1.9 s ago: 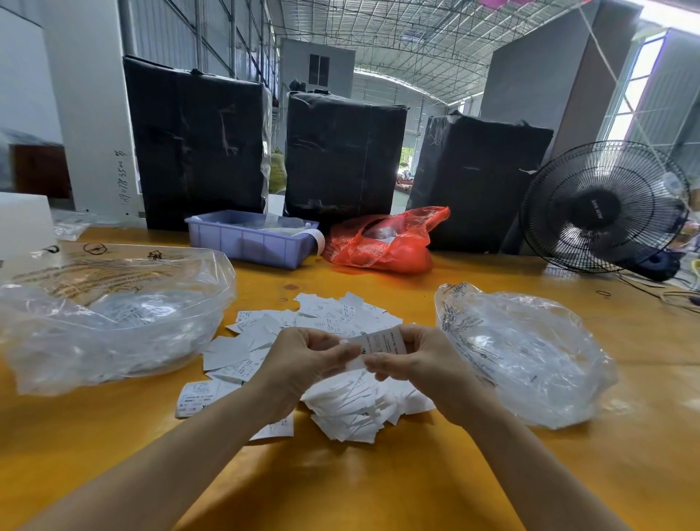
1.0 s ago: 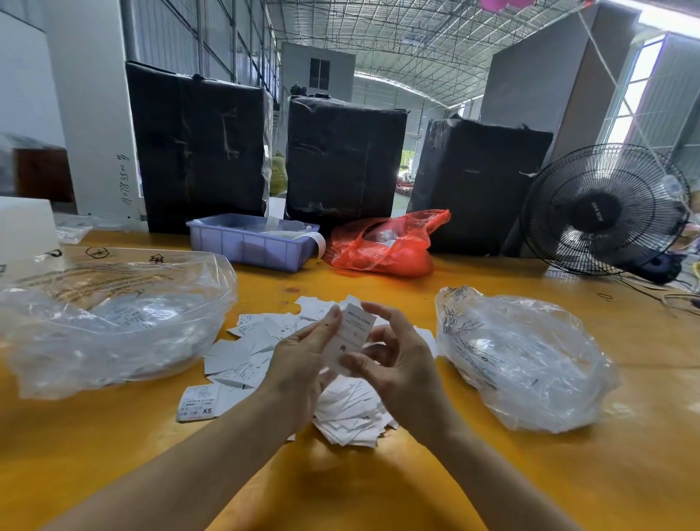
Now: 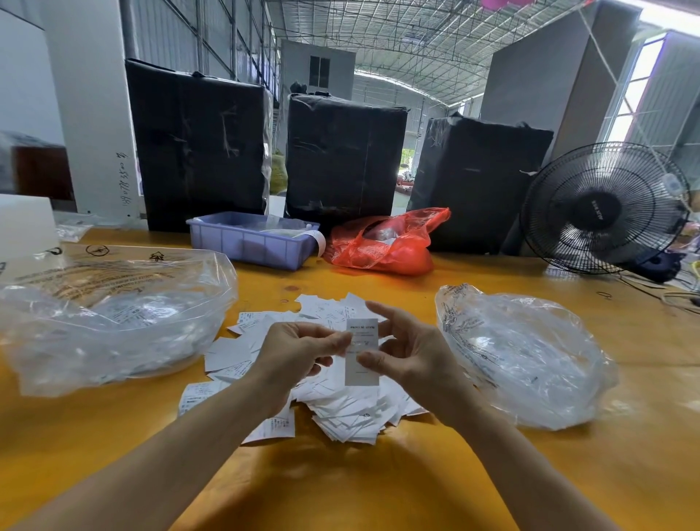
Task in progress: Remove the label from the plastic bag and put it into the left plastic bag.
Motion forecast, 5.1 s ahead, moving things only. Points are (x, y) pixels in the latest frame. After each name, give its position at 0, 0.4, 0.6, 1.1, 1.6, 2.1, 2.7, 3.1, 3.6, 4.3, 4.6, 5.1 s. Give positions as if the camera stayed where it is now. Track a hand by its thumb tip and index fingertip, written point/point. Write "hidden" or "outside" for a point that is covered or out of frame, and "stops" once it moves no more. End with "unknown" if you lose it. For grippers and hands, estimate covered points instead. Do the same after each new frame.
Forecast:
small clear plastic sleeve: hidden hidden hidden hidden hidden hidden hidden hidden hidden (444, 309) (362, 344) (355, 346)
left hand: (353, 334)/(351, 344) (355, 336)/(352, 347) (355, 334)/(352, 345) (372, 358)/(362, 342) (362, 376)/(363, 354) (353, 353)/(356, 346) (96, 306)/(95, 297) (213, 274)/(214, 252) (322, 369)/(337, 351) (373, 352)/(364, 331) (373, 353)/(362, 336) (347, 355)/(346, 336)
right hand: (357, 357)/(363, 303) (362, 355)/(362, 307) (359, 359)/(356, 323) (380, 330)/(378, 318) (377, 336)/(387, 337) (378, 339)/(383, 324) (489, 347)/(500, 348) (508, 349)/(503, 356) (537, 358)/(525, 358) (446, 293)/(454, 303) (363, 329)/(373, 340) (358, 348)/(363, 352)

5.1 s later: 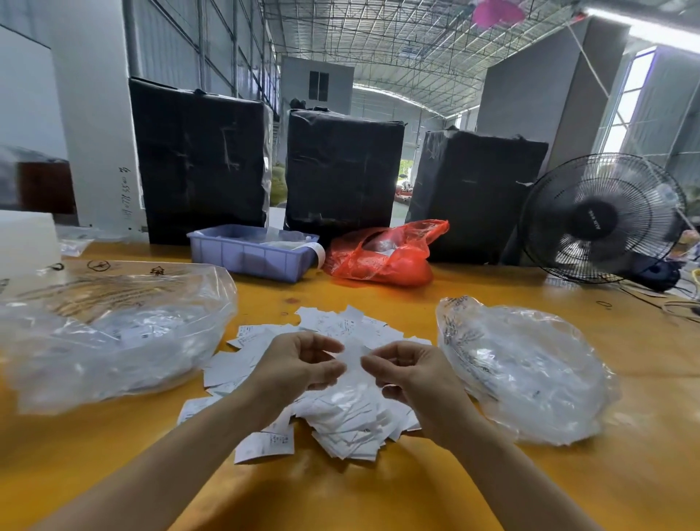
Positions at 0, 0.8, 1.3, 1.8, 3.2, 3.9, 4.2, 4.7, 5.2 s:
white printed paper label: hidden hidden hidden hidden hidden (298, 386) (350, 345) (344, 361) (397, 339)
small clear plastic sleeve: (353, 359) (347, 368) (323, 366) (304, 356) (289, 359) (292, 352) (298, 342) (334, 351) (341, 349)
left hand: (346, 368)/(345, 350) (364, 382)/(363, 369) (321, 349)/(321, 350) (298, 339)/(299, 334) (286, 345)/(288, 350) (290, 336)/(294, 340) (293, 325)/(297, 329) (334, 337)/(339, 340) (344, 349)/(332, 335)
right hand: (357, 362)/(362, 366) (350, 361)/(356, 379) (373, 378)/(373, 380) (311, 410)/(330, 395) (301, 397)/(307, 406) (300, 392)/(311, 392) (365, 331)/(362, 339) (346, 353)/(351, 351) (399, 354)/(388, 343)

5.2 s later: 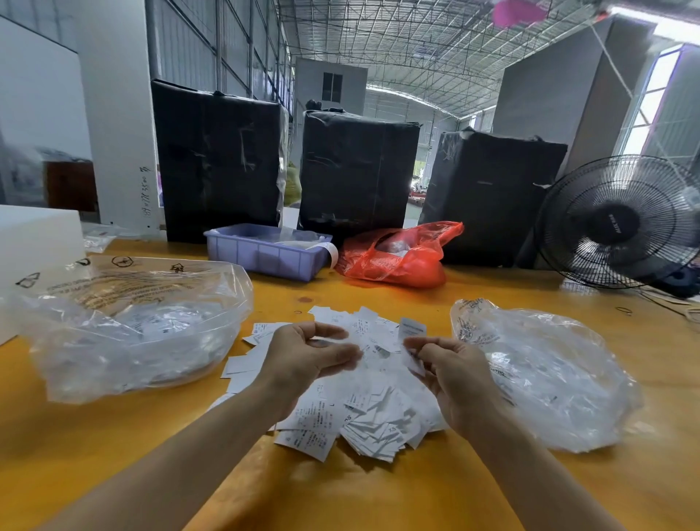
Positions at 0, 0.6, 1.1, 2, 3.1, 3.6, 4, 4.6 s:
white printed paper label: (412, 340) (367, 378) (381, 378) (409, 333) (406, 336) stops
small clear plastic sleeve: (357, 349) (355, 341) (360, 371) (376, 377) (377, 366) stops
left hand: (360, 349)/(348, 334) (359, 337)/(342, 317) (377, 387)/(367, 368) (380, 373)/(372, 373) (380, 373)/(379, 371) stops
right hand: (414, 356)/(403, 345) (359, 365)/(356, 373) (369, 369)/(376, 380) (389, 339)/(393, 332) (386, 341)/(391, 334) (383, 341)/(389, 333) stops

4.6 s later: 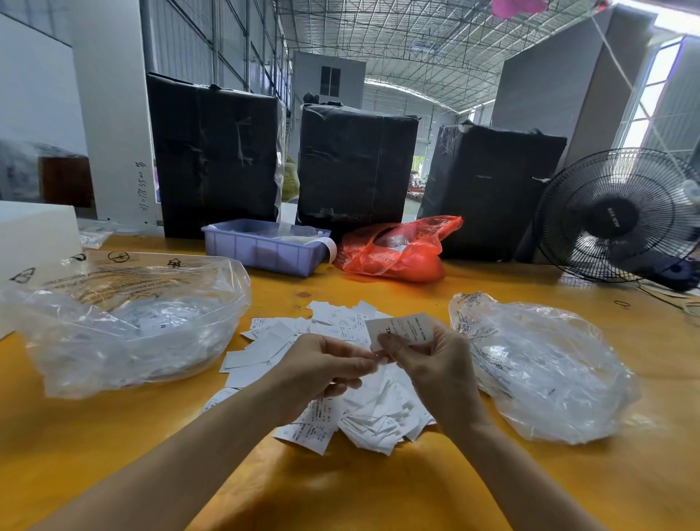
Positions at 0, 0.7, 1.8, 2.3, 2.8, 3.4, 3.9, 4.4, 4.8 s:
white printed paper label: (399, 331) (386, 345) (368, 358) (281, 288) hidden hidden hidden hidden hidden
small clear plastic sleeve: (377, 357) (369, 354) (368, 358) (281, 288) hidden hidden hidden hidden hidden
small clear plastic sleeve: hidden hidden hidden hidden hidden (409, 335) (377, 356) (369, 353) (361, 352)
left hand: (375, 369)/(377, 365) (371, 345)/(370, 351) (361, 325)/(365, 346) (275, 287)/(276, 296) (115, 315)/(103, 296) (362, 288)/(353, 302) (390, 371)/(394, 358) (372, 366)/(363, 346) (358, 346)/(352, 341)
right hand: (378, 337)/(386, 331) (366, 354)/(365, 352) (383, 341)/(379, 336) (529, 336)/(520, 332) (545, 363)/(540, 367) (413, 322)/(415, 315) (370, 345)/(382, 338) (367, 355)/(367, 364) (361, 346)/(368, 360)

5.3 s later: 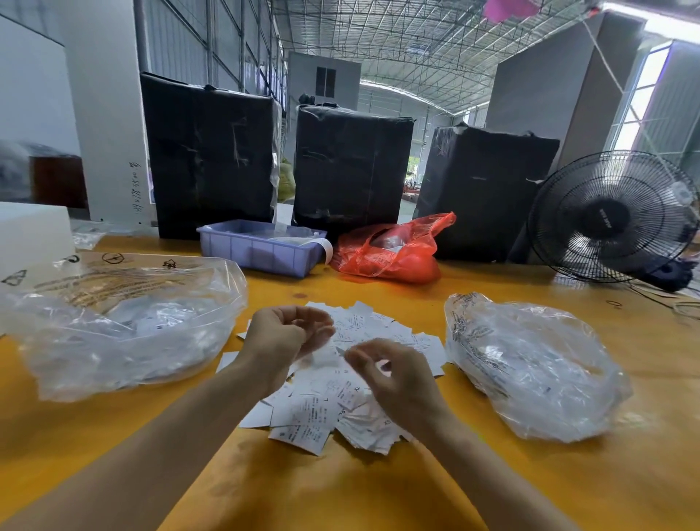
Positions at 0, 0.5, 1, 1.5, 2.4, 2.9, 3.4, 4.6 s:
white printed paper label: hidden hidden hidden (331, 373) (398, 328) (397, 330) (389, 350) (368, 345)
small clear plastic sleeve: (336, 343) (347, 345) (324, 333) (322, 333) (371, 356) (371, 355) (362, 352) (357, 352)
left hand: (313, 330)/(327, 323) (331, 324)/(329, 306) (330, 318)/(324, 326) (325, 320)/(327, 320) (372, 348)/(371, 353) (369, 346)/(369, 351) (362, 340)/(360, 343) (365, 331)/(361, 332)
right hand: (336, 353)/(342, 353) (359, 351)/(360, 349) (328, 377)/(335, 376) (340, 380)/(342, 383) (377, 334)/(384, 328) (377, 336)/(383, 328) (367, 363)/(373, 356) (360, 360)/(376, 320)

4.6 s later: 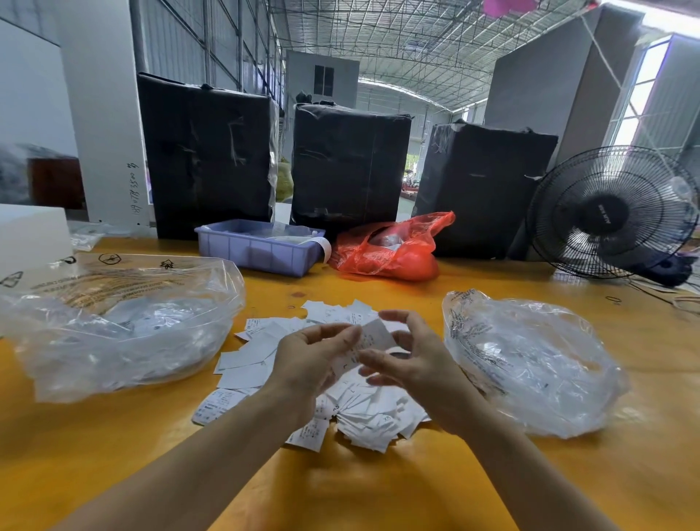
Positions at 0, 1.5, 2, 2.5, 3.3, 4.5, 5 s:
small clear plastic sleeve: hidden hidden hidden hidden hidden (386, 356) (361, 349)
left hand: (362, 330)/(358, 330) (348, 357)/(350, 356) unknown
right hand: (357, 358)/(373, 318) (396, 332)/(393, 327) (526, 325)/(514, 315) (515, 359)/(522, 363) (509, 330)/(522, 354) (404, 313)/(373, 322) (366, 353)/(364, 346)

